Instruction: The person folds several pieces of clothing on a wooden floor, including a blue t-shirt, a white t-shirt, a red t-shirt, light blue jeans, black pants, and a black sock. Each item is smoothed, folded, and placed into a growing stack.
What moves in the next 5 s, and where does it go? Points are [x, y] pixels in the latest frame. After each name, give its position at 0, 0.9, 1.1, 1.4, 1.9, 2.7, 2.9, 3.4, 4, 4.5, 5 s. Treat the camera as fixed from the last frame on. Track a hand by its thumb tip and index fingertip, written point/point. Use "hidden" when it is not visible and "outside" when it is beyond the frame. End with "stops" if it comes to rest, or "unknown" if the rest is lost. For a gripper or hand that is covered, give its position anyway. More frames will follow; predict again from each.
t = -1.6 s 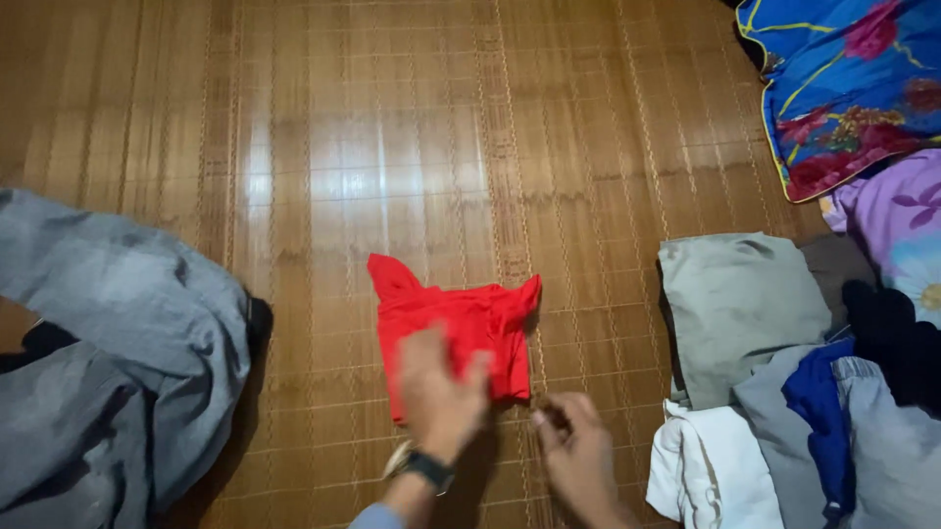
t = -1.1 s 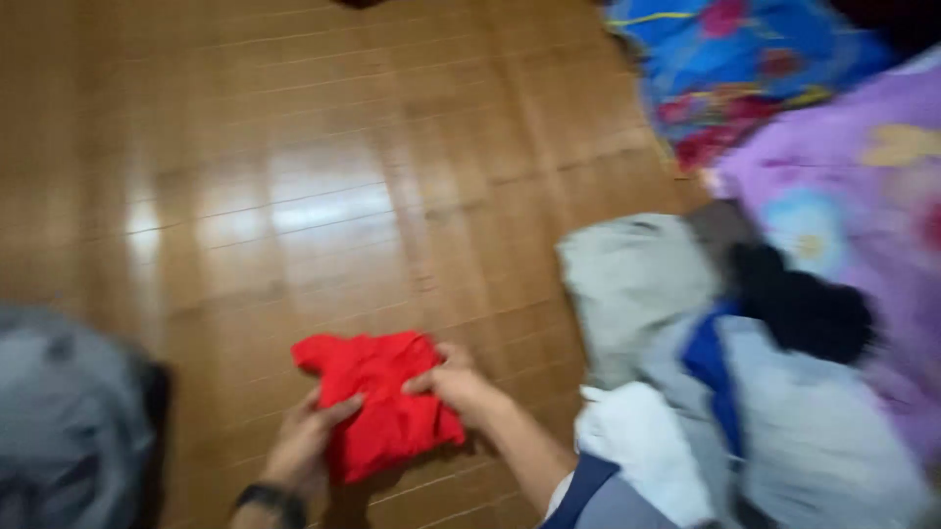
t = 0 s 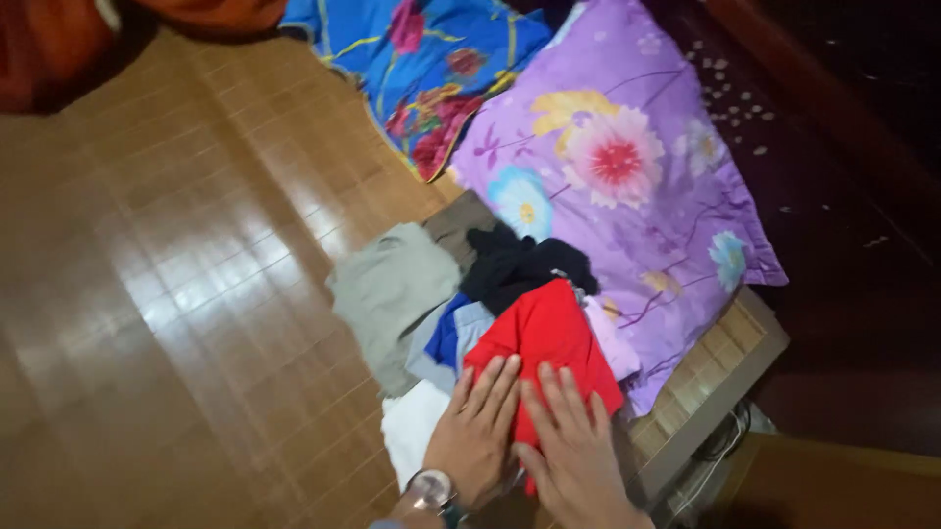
red t-shirt: [547, 357] hidden hidden hidden hidden [524, 472] stops
left hand: [518, 444]/[516, 374] outside outside outside unknown
right hand: [524, 447]/[541, 379] outside outside outside unknown

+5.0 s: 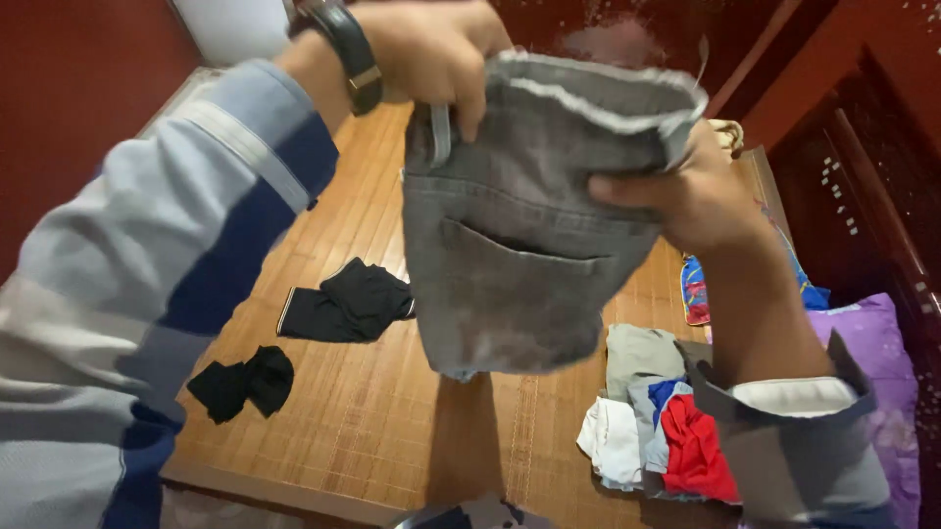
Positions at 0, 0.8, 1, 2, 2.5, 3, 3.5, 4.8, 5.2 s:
light blue-grey jeans: [529, 228] [568, 111] [568, 122] [491, 341] [486, 328] [488, 332] [488, 333] [475, 387] [475, 360]
left hand: [472, 130]/[492, 109] [520, 11]/outside [514, 59]/[549, 26] [453, 372]/[470, 355] [445, 382]/[445, 347] [448, 401]/[439, 386] [446, 407]/[435, 395] [445, 447]/[442, 448] [451, 354]/[442, 360]
right hand: [589, 193]/[584, 121] [663, 3]/outside [633, 88]/[629, 72] [526, 379]/[519, 375] [509, 362]/[519, 345] [509, 378]/[519, 362] [507, 390]/[518, 373] [508, 460]/[507, 460] [501, 364]/[507, 360]

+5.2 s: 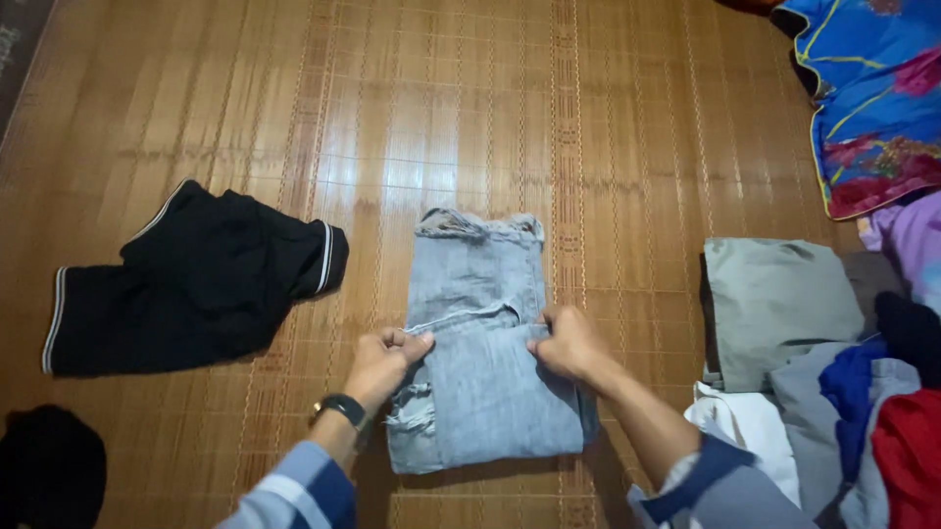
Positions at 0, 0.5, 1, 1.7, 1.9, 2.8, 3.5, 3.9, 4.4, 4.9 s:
light blue-grey jeans: [482, 353] [480, 334] [498, 352] [555, 339] [734, 313] [883, 263] hidden hidden [906, 325] [906, 325]
black polo shirt with white trim: [198, 282] [198, 282] [198, 282] [198, 282] hidden hidden [252, 282] [141, 260] hidden hidden
left hand: [435, 355]/[420, 361] [438, 425]/[437, 387] [437, 429]/[446, 376] [463, 317]/[454, 325] [593, 263]/[576, 276] [754, 296]/[719, 295] [326, 390]/[332, 398] [255, 386]/[217, 365] unknown
right hand: [531, 354]/[540, 340] [531, 454]/[532, 376] [575, 431]/[541, 382] [588, 353]/[573, 339] [729, 354]/[714, 329] [910, 286]/[938, 243] [373, 296]/[383, 255] [308, 251]/[298, 236] unknown

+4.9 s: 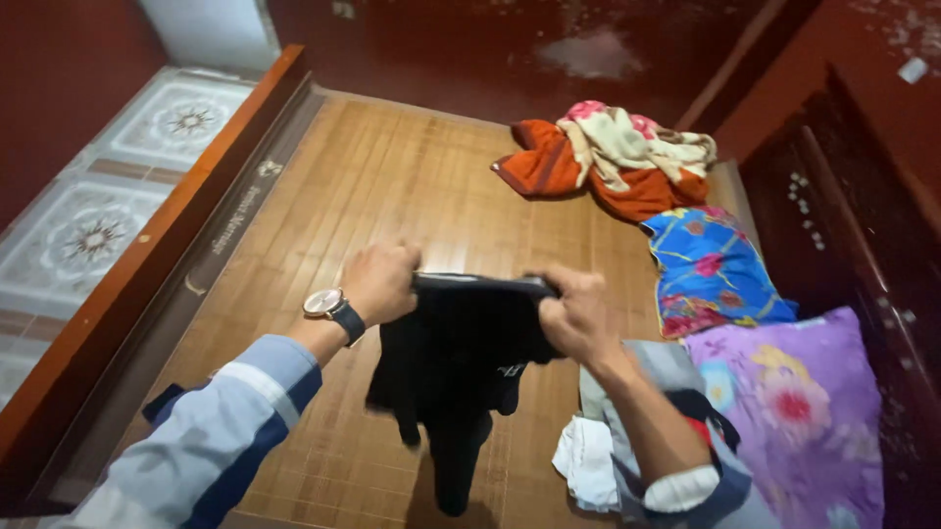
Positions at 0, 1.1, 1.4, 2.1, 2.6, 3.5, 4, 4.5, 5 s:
black polo shirt with white trim: [456, 360] [507, 276] [512, 285] [492, 328] [515, 298] [434, 284] [450, 274] [457, 299] [460, 305]
left hand: [407, 284]/[412, 274] [451, 237]/[458, 221] [457, 244]/[451, 244] [528, 248]/[509, 260] [517, 263]/[516, 192] [405, 212]/[420, 198] [412, 208]/[412, 202] [406, 229]/[410, 223] [421, 239]/[418, 237]
right hand: [549, 299]/[527, 275] [607, 271]/[601, 264] [618, 279]/[615, 274] [524, 277]/[536, 264] [542, 267]/[541, 210] [513, 325]/[504, 310] [560, 279]/[566, 278] [548, 340]/[548, 311] [564, 295]/[566, 285]

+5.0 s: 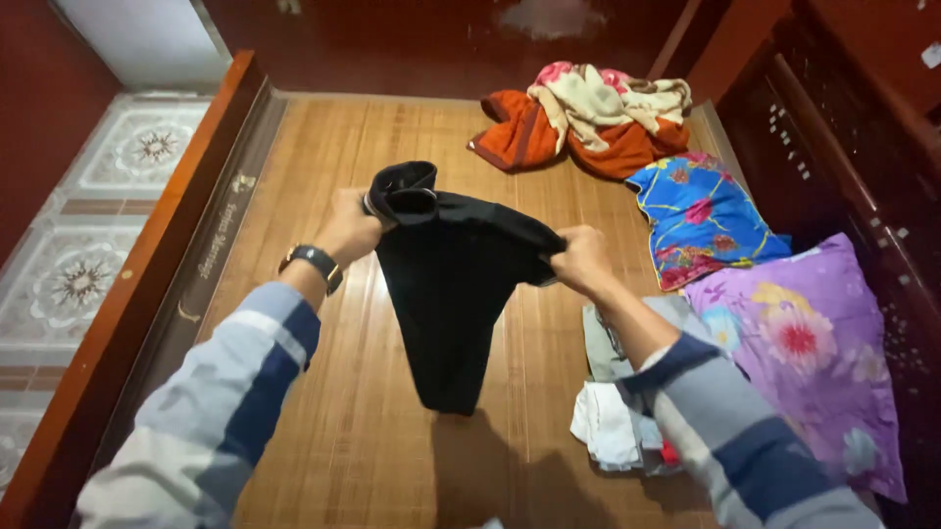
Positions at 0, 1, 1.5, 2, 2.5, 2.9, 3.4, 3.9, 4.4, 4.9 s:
black polo shirt with white trim: [453, 287] [475, 359] [471, 329] [465, 354] [458, 357] [472, 375] [478, 344] [558, 328] [674, 323] [682, 330]
left hand: [396, 224]/[393, 223] [435, 417]/[444, 401] [461, 398]/[458, 349] [451, 417]/[459, 403] [441, 428]/[448, 407] [441, 412]/[446, 411] [453, 336]/[434, 343] [538, 328]/[541, 327] [657, 332]/[638, 327] [582, 341]/[566, 324]
right hand: [549, 258]/[550, 248] [548, 391]/[539, 384] [506, 373]/[514, 334] [509, 352]/[525, 344] [489, 413]/[467, 368] [501, 419]/[493, 405] [502, 342]/[520, 342] [574, 337]/[582, 329] [692, 336]/[730, 330] [661, 339]/[673, 318]

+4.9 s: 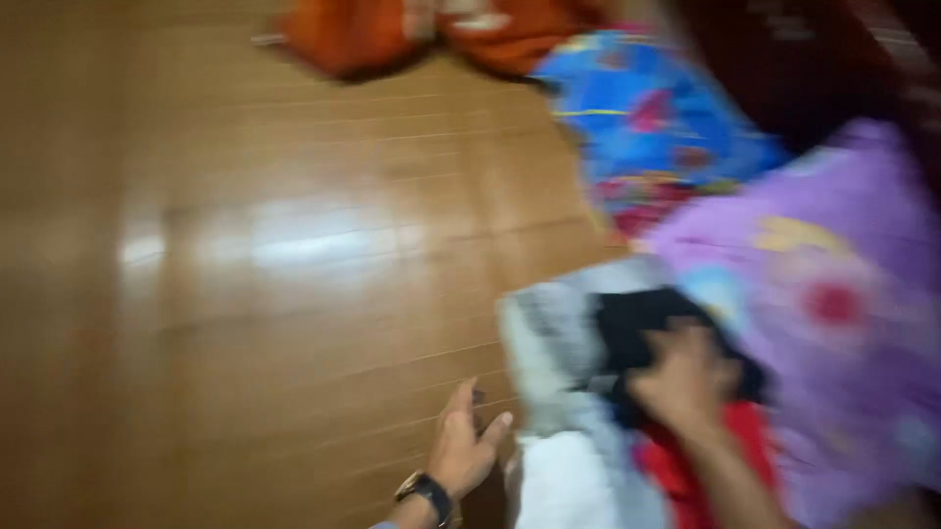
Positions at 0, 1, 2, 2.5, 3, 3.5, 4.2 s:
black polo shirt with white trim: [662, 345] hidden outside stops
black socks: hidden outside [254, 507] outside outside outside [369, 371]
left hand: [505, 416]/[474, 379] outside unknown
right hand: [633, 375]/[647, 330] outside unknown

